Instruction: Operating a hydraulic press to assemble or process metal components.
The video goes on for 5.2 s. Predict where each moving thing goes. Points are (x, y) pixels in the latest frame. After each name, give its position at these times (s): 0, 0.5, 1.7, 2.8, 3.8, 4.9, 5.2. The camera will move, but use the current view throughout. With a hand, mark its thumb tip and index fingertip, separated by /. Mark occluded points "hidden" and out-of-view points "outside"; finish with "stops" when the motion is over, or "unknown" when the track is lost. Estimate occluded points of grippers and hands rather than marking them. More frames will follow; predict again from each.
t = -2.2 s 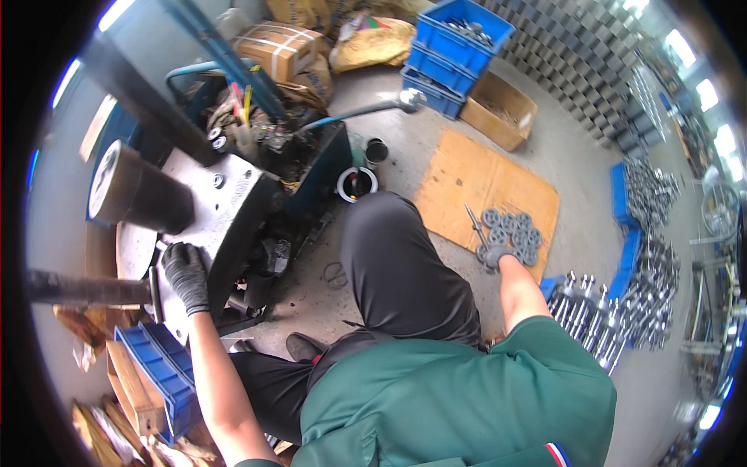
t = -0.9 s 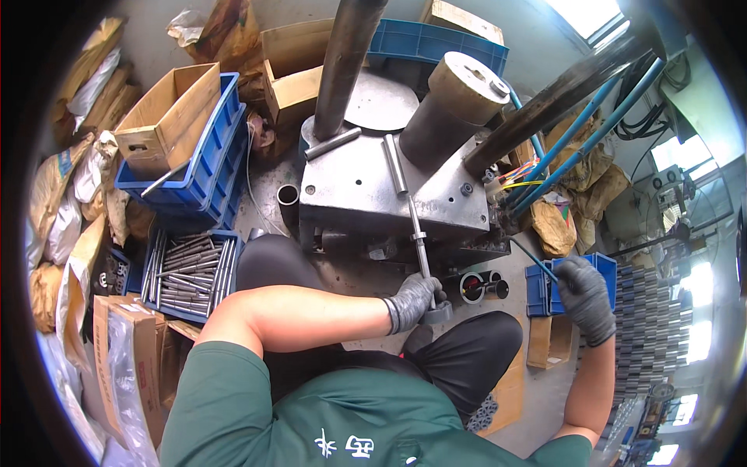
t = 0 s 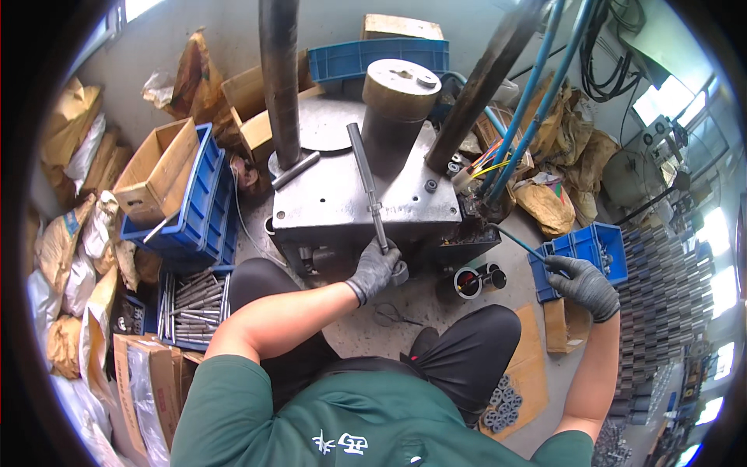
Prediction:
steel shaft with gear: (382, 233) (377, 98) (406, 35) (411, 32) (407, 35) (407, 46) (406, 46)
steel sleeve tube: (360, 156) (314, 4) outside outside (407, 1) (408, 12) (407, 13)
blue press lever with ball knob: (522, 244) (519, 245) (517, 269) (516, 268) (518, 257) (518, 268) (520, 265)
left hand: (398, 251)/(395, 246) (403, 114)/(405, 98) (414, 50)/(409, 48) (421, 42)/(413, 38) (418, 43)/(410, 39) (409, 18)/(413, 39) (404, 19)/(412, 39)
right hand: (551, 281)/(549, 263) (553, 282)/(548, 273) (538, 321)/(536, 318) (541, 317)/(541, 315) (556, 297)/(553, 287) (536, 321)/(537, 318) (543, 314)/(539, 303)

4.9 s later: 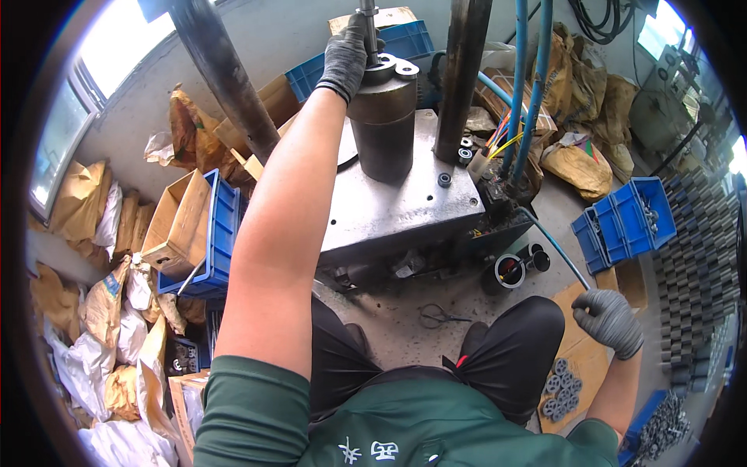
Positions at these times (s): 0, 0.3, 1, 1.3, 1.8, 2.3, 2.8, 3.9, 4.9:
blue press lever with ball knob: (558, 249) (559, 245) (559, 243) (559, 245) (558, 240) (560, 244) (580, 203) (581, 173) (596, 251)
left hand: (359, 12)/(376, 31) (355, 15)/(376, 32) (355, 18)/(376, 34) (352, 19)/(376, 35) (354, 20)/(375, 33) (355, 20)/(376, 32) (353, 20)/(375, 31) (350, 27)/(351, 28) (383, 20)/(383, 30)
right hand: (579, 313)/(580, 308) (586, 305)/(581, 292) (589, 297)/(584, 284) (588, 301)/(581, 290) (592, 293)/(584, 281) (588, 303)/(579, 293) (645, 156)/(645, 151) (611, 97)/(616, 101) (509, 255)/(506, 231)

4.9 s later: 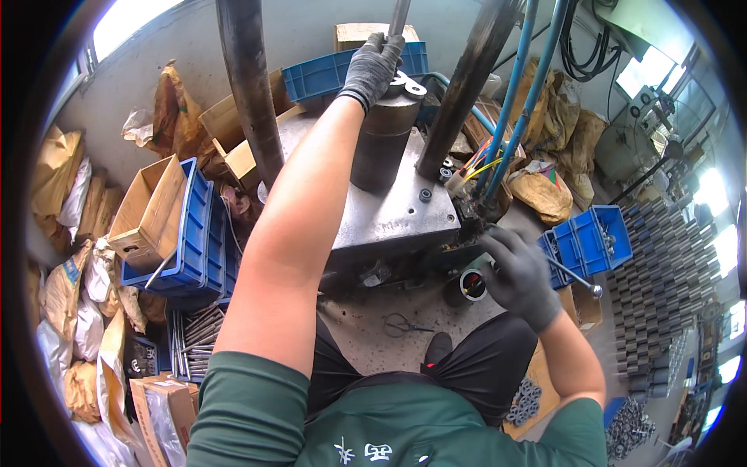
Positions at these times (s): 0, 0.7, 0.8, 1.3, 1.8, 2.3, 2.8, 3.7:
steel shaft with gear: (391, 49) (394, 54) (391, 52) (372, 54) (382, 42) (390, 46) (389, 45) (407, 42)
steel sleeve tube: (399, 16) (405, 10) (403, 9) outside outside outside outside outside
blue press lever with ball knob: (565, 270) (565, 270) (565, 270) (565, 270) (565, 270) (565, 270) (556, 236) (553, 213)
small ball bearing: (425, 194) (434, 150) (436, 111) (417, 95) (399, 80) (400, 89) stops
left hand: (402, 37)/(395, 46) (401, 57)/(399, 54) (400, 56)/(397, 55) (383, 44)/(381, 44) (379, 22)/(378, 27) (392, 18)/(391, 25) (392, 18)/(392, 25) (428, 13)/(419, 24)
right hand: (490, 266)/(489, 245) (429, 149)/(432, 145) (430, 115)/(431, 108) (402, 90)/(405, 84) (399, 89)/(406, 74) (511, 233)/(516, 226) (585, 227)/(594, 233) (573, 158)/(604, 140)

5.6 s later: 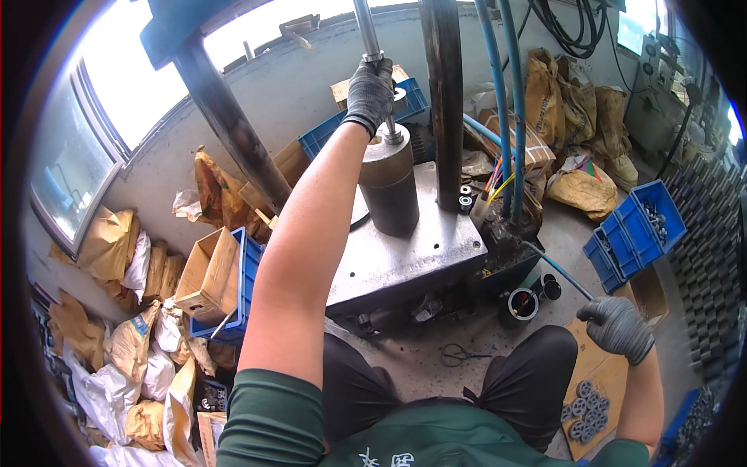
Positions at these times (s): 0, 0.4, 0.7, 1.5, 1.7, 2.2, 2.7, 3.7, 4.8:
steel sleeve tube: (365, 26) (365, 28) (366, 31) (369, 39) (370, 42) (368, 34) (368, 36) (371, 43) (372, 48)
blue press lever with ball knob: (560, 271) (560, 282) (563, 271) (569, 215) (567, 233) (557, 276) (558, 275) (556, 271) (566, 228)
right hand: (591, 323)/(585, 317) (583, 344)/(581, 342) (589, 324)/(582, 316) (604, 146)/(602, 122) (613, 189)/(610, 162) (583, 334)/(579, 327) (588, 327)/(579, 318) (590, 325)/(580, 318) (613, 165)/(612, 160)

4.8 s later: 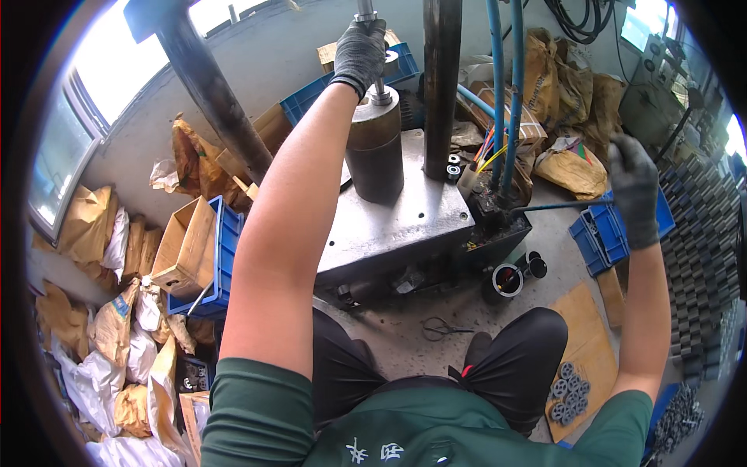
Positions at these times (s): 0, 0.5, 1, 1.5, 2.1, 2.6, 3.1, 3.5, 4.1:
steel shaft with gear: (376, 56) (376, 62) (405, 245) (403, 259) (450, 297) (606, 354) outside outside outside
steel sleeve tube: (365, 7) (355, 1) (346, 189) (361, 205) stops
blue press lever with ball knob: (563, 205) (571, 183) (566, 216) (570, 241) stops
small ball bearing: (382, 98) (384, 98) (444, 284) (428, 295) hidden hidden hidden hidden hidden
left hand: (383, 20)/(380, 32) (384, 31)/(379, 40) (380, 207)/(398, 216) (395, 234)/(411, 244) (448, 277)/(462, 286) (462, 308)/(464, 304) (464, 336)/(465, 333) (468, 328)/(468, 328) (459, 309)/(460, 308)
right hand: (615, 148)/(613, 142) (595, 111)/(597, 112) (620, 169)/(619, 165) (526, 287)/(515, 283) (467, 305)/(450, 308) (600, 383)/(600, 372) outside outside outside

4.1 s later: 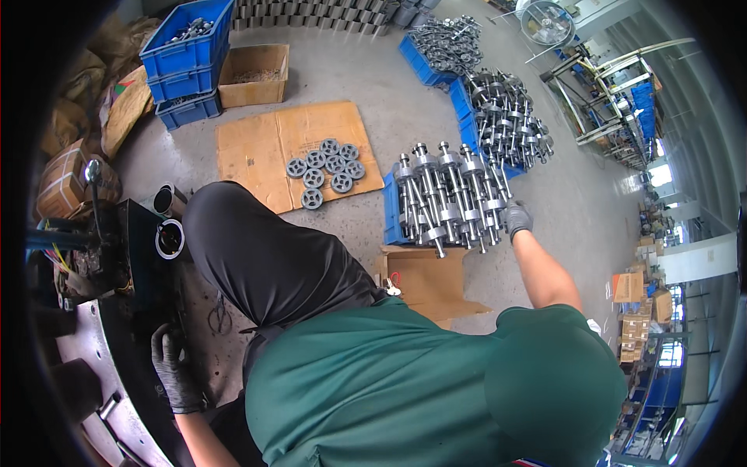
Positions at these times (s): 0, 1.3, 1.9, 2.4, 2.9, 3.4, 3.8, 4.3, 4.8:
left hand: (166, 337)/(170, 328) outside (306, 453)/(309, 460) (304, 452)/(307, 457) outside outside outside outside outside
right hand: (507, 197)/(507, 204) (143, 256)/(144, 259) (160, 271)/(163, 257) (155, 256)/(168, 238) (157, 267)/(168, 250) (164, 261)/(164, 254) (149, 246)/(160, 243) (147, 258)/(153, 249) (152, 361)/(138, 363)

